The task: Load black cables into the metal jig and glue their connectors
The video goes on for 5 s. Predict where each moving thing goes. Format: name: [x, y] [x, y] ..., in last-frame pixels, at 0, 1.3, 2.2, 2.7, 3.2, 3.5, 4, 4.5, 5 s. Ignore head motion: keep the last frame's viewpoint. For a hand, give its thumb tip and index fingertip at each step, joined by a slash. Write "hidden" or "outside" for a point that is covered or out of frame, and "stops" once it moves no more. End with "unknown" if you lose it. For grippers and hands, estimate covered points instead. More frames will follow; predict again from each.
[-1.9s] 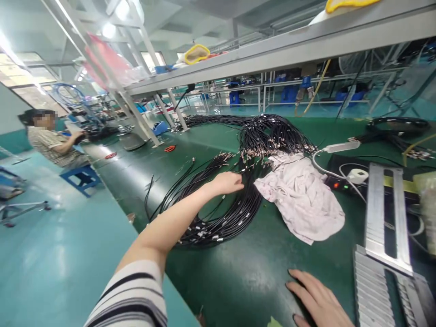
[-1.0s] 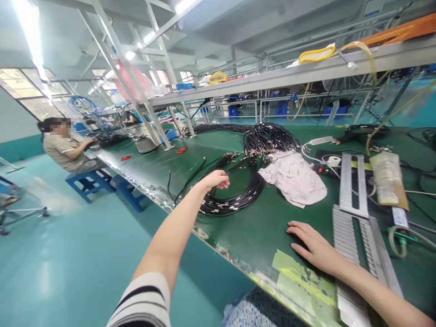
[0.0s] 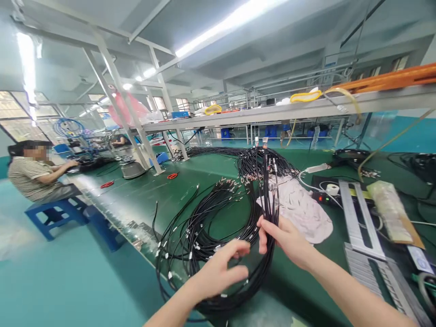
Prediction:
bundle of black cables with metal connectors: [259, 271] [292, 268] [296, 271] [300, 274] [298, 285] [298, 285] [307, 288] [300, 280] [288, 272]
left hand: [249, 270]/[253, 253] [292, 224]/[289, 229] [297, 246]/[295, 260] [312, 203]/[301, 200] [306, 197]/[292, 198] [301, 201]/[292, 202] [334, 218]/[321, 216] [325, 215]/[312, 216] [308, 195]/[300, 198]
right hand: [259, 221]/[259, 227] [324, 189]/[317, 183] [315, 198]/[313, 190] [310, 199]/[307, 200] [287, 214]/[290, 225] [307, 198]/[300, 201] [311, 202]/[305, 207] [327, 190]/[327, 199] [313, 207]/[320, 222]

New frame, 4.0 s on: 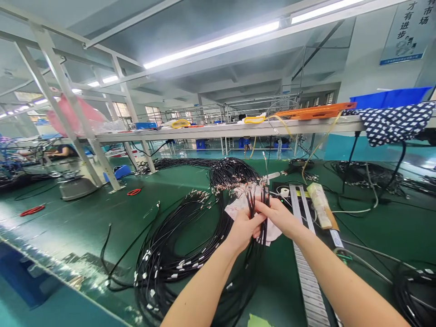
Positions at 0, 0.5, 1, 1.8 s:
bundle of black cables with metal connectors: [249, 275] [246, 271] [236, 266] [224, 267]
left hand: [269, 212]/[264, 214] [265, 212]/[259, 215] [251, 197]/[249, 200] [242, 184]/[242, 191]
right hand: [254, 202]/[252, 208] [265, 192]/[267, 199] [257, 207]/[264, 218] [238, 251]/[247, 256]

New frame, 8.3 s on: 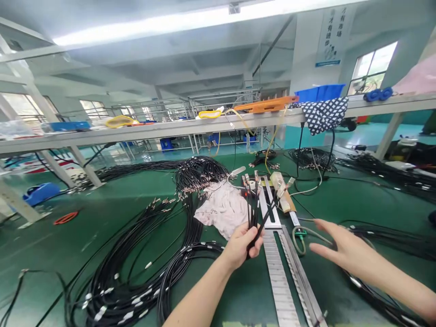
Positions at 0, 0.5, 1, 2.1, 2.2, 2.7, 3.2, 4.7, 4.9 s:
bundle of black cables with metal connectors: [187, 254] [168, 256] [166, 258] [173, 255] [177, 254] [184, 260] [169, 263] [175, 250] [185, 244]
left hand: [259, 227]/[263, 235] [230, 209]/[235, 213] [228, 206]/[232, 213] [239, 209]/[242, 214] [249, 215]/[251, 218] [257, 221]/[255, 223] [231, 209]/[230, 207] [249, 258]/[247, 249] [255, 247]/[256, 242]
right hand: [310, 245]/[308, 221] [223, 181]/[224, 179] [231, 183]/[223, 178] [249, 203]/[243, 190] [250, 211]/[245, 189] [255, 194]/[252, 186] [227, 183]/[229, 184] [298, 302]/[289, 304] [285, 244]/[280, 245]

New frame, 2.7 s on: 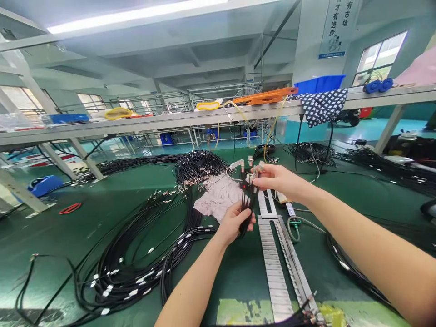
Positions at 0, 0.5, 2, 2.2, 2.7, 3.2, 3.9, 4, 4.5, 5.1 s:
bundle of black cables with metal connectors: [184, 242] [170, 244] [176, 236] [185, 230] [194, 223] [196, 224] [196, 222] [196, 223] [193, 225] [191, 225]
left hand: [253, 208]/[251, 211] [229, 197]/[228, 195] [245, 244]/[244, 236] [252, 234]/[252, 231] [255, 231]/[255, 233] [250, 223]/[251, 226] [252, 221]/[253, 225] [252, 221]/[253, 225] [253, 222]/[256, 226] [248, 225]/[262, 226]
right hand: [251, 182]/[249, 176] [225, 172]/[227, 173] [289, 281]/[281, 283] [280, 231]/[275, 232] [283, 230]/[273, 226] [289, 225]/[279, 217] [286, 227]/[276, 221] [286, 227]/[275, 221] [285, 230]/[271, 223] [281, 228]/[269, 226]

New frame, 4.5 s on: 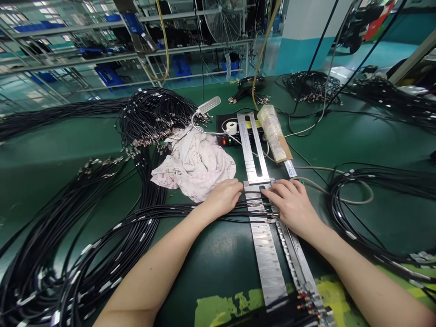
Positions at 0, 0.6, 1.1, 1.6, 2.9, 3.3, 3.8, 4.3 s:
left hand: [239, 193]/[243, 195] [233, 197]/[250, 194] [240, 195]/[238, 198] [239, 196]/[236, 203] [236, 203]/[247, 199] [238, 201]/[238, 205] [238, 198]/[239, 203] [242, 199]/[243, 206]
right hand: [281, 199]/[263, 191] [276, 197]/[259, 194] [293, 195]/[278, 186] [289, 197]/[277, 188] [282, 204]/[260, 198] [289, 199]/[271, 188] [291, 199]/[275, 189] [290, 201]/[271, 195]

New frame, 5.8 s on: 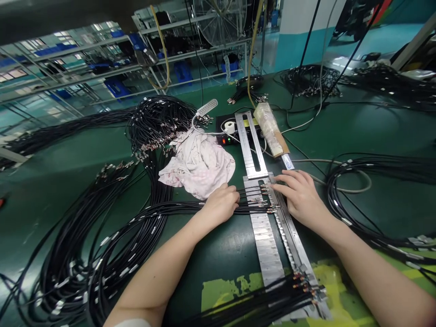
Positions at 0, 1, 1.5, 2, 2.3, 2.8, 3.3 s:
left hand: [236, 204]/[235, 206] [250, 196]/[248, 201] [243, 203]/[248, 201] [237, 203]/[234, 210] [239, 203]/[239, 209] [244, 197]/[244, 202] [246, 200]/[243, 205]
right hand: [289, 191]/[272, 187] [286, 195]/[269, 191] [274, 199]/[261, 201] [283, 197]/[265, 194] [285, 203]/[269, 203] [288, 210]/[279, 221] [290, 194]/[280, 199]

